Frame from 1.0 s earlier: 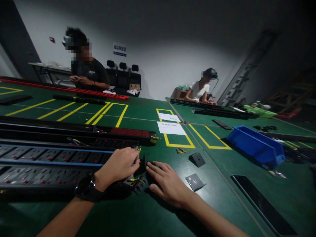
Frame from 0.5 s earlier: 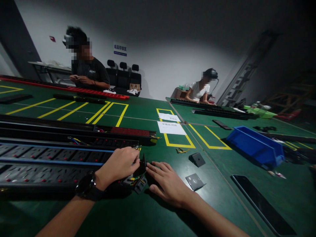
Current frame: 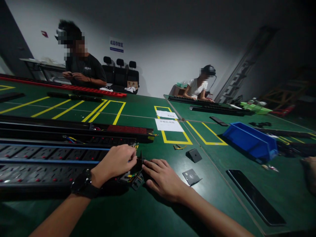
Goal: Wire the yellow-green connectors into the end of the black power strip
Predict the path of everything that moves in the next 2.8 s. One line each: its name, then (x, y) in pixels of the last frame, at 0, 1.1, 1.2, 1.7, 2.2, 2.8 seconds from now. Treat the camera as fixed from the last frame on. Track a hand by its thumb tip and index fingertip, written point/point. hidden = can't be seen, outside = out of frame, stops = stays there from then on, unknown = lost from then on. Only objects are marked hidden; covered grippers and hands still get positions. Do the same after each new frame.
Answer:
right hand: (146, 182)/(140, 167) (148, 180)/(141, 170) (148, 181)/(141, 170) (148, 179)/(138, 170) (149, 179)/(140, 169) (184, 150)/(179, 142)

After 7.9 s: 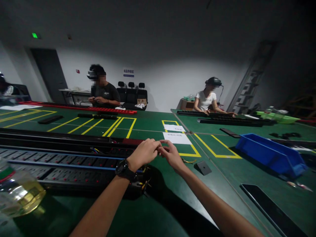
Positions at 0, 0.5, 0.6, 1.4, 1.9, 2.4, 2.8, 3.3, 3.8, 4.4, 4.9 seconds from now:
short yellow-green wire: (157, 159) (147, 155) (147, 156) (147, 157) stops
left hand: (156, 151)/(160, 150) (145, 148)/(148, 147) (144, 149)/(147, 148) (143, 153)/(145, 152) (144, 153)/(143, 154) (144, 152)/(144, 153) (144, 152)/(143, 153) (144, 152)/(144, 154) (145, 154)/(149, 153) stops
right hand: (158, 148)/(159, 143) (155, 151)/(155, 149) (154, 154)/(152, 152) (153, 160)/(147, 160) (152, 161)/(146, 159) stops

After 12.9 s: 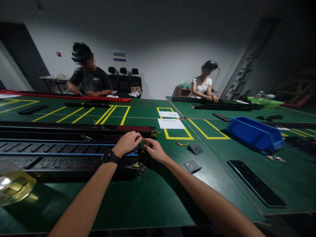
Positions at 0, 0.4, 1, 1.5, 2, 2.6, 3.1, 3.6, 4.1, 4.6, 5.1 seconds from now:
black angled end bracket: (196, 149) (196, 149) (196, 149) (196, 149) (196, 149) (192, 147) (173, 136) (157, 146) (156, 148) (156, 147) (161, 144)
right hand: (145, 146)/(140, 141) (147, 145)/(142, 141) (148, 144)/(143, 142) (148, 144)/(143, 142) (182, 133)/(184, 133) (190, 147)/(192, 142) (168, 140)/(168, 129) (155, 150)/(155, 143) (158, 146)/(159, 144) (163, 146)/(160, 147) (169, 143)/(166, 146)

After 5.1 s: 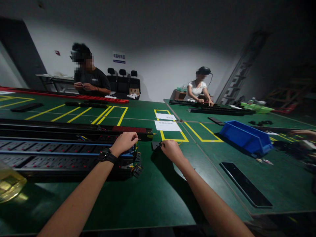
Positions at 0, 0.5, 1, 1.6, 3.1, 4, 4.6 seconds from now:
black angled end bracket: (156, 145) (156, 145) (142, 145) (141, 144) (140, 147) stops
right hand: (164, 145)/(162, 148) (162, 147)/(161, 150) (147, 150)/(143, 147) (146, 150)/(141, 147) (146, 152)/(140, 148) stops

